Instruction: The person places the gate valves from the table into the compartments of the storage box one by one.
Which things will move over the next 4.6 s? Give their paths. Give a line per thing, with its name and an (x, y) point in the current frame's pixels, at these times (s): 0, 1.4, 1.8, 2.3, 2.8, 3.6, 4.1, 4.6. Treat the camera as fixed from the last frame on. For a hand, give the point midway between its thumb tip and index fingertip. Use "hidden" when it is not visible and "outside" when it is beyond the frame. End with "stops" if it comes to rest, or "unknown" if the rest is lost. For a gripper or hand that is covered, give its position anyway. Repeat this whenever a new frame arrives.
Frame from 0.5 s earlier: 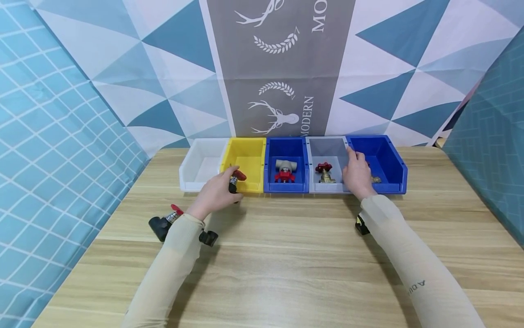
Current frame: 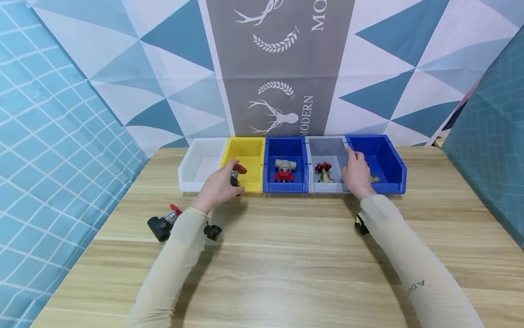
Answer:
dark gate valve with red handwheel: (237, 177) (248, 161) (251, 164) (252, 168) (253, 169) (252, 169) (252, 170) (248, 173)
left hand: (236, 175) (246, 157) (248, 160) (249, 165) stops

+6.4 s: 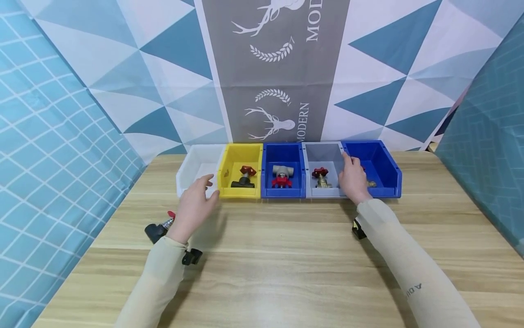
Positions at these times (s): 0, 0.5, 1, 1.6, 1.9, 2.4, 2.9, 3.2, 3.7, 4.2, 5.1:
black gate valve with red handwheel: (161, 229) (161, 229) (161, 229) (161, 229) (161, 229) (161, 229) (161, 229) (166, 229) (166, 229) (167, 228) (172, 209)
left hand: (210, 183) (194, 195) (182, 200) (170, 207) (166, 212) (164, 217) (162, 224) (165, 228) (164, 232) (165, 233) (171, 214)

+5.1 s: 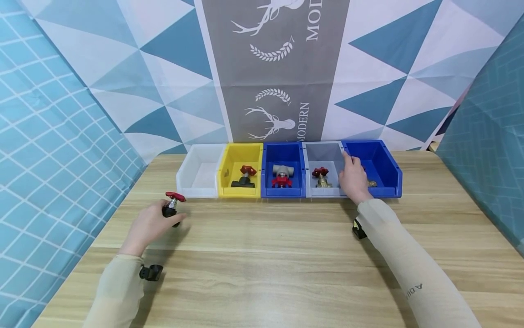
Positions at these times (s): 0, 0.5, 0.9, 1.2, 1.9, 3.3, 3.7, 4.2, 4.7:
black gate valve with red handwheel: (171, 209) (181, 194) (186, 183) (189, 177) (195, 168) (207, 173) stops
left hand: (171, 214) (179, 196) (184, 183) (186, 176) (192, 167) (203, 177) stops

